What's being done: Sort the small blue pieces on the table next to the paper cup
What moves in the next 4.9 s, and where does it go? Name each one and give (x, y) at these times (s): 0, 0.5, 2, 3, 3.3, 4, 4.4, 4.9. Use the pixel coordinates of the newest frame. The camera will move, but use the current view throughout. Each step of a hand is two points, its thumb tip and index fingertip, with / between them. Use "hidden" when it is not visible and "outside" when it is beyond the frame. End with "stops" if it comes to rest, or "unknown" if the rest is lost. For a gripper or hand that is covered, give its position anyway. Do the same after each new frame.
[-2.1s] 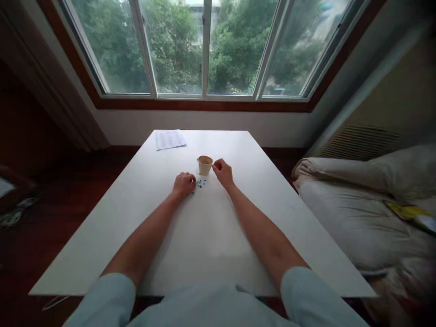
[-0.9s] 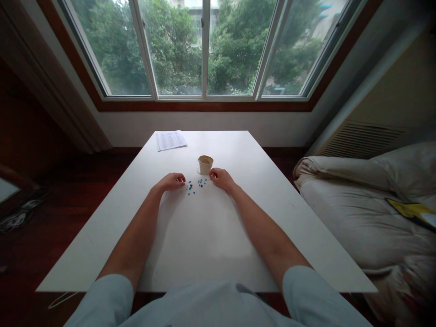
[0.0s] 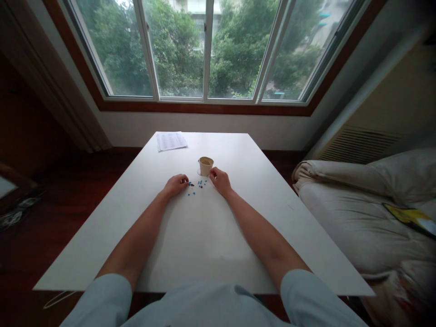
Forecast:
left hand: (187, 184)/(188, 184) (196, 184)/(198, 184) (198, 188)/(203, 185) (192, 182)/(194, 182) (193, 183)/(195, 182) (195, 184)/(197, 184) stops
right hand: (211, 175)/(210, 175) (213, 171)/(209, 170) (208, 173)/(210, 162) (208, 174)/(207, 167) (209, 175)/(207, 177) stops

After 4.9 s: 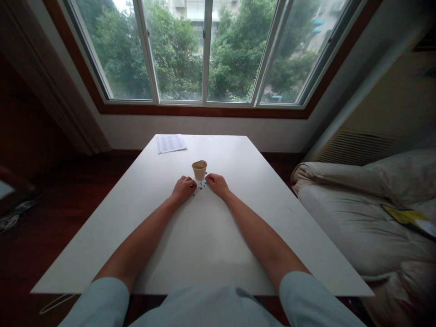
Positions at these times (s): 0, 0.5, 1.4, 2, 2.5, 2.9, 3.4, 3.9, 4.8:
left hand: (194, 187)/(197, 188) (194, 188)/(197, 188) (194, 175)/(195, 176) (193, 164)/(193, 165) (184, 185)/(186, 184) (185, 186)/(186, 185) stops
right hand: (207, 179)/(206, 181) (208, 179)/(206, 182) (207, 179)/(206, 182) (207, 179)/(205, 181) (205, 180)/(204, 182) (192, 191)/(188, 191) (194, 190)/(191, 192) (196, 189)/(194, 189) (200, 180)/(197, 181)

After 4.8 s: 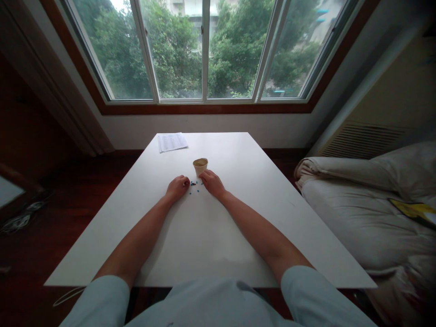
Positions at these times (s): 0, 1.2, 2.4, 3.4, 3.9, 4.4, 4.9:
left hand: (188, 184)/(190, 185) (176, 178)/(180, 177) (182, 188)/(189, 185) (183, 183)/(185, 183) (179, 185)/(185, 184) (183, 184)/(186, 185) (188, 169)/(190, 170)
right hand: (202, 178)/(199, 179) (205, 175)/(202, 177) (203, 175)/(200, 166) (208, 173)/(207, 165) (210, 174)/(211, 167) (211, 175)/(210, 171) (211, 176)/(209, 173)

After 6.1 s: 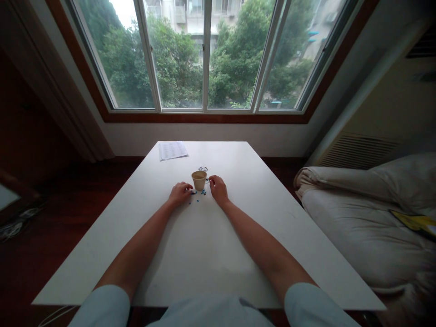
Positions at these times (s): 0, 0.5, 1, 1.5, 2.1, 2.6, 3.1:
right hand: (212, 181)/(208, 180) (208, 180)/(203, 175) (207, 180)/(205, 172) (211, 185)/(210, 187) stops

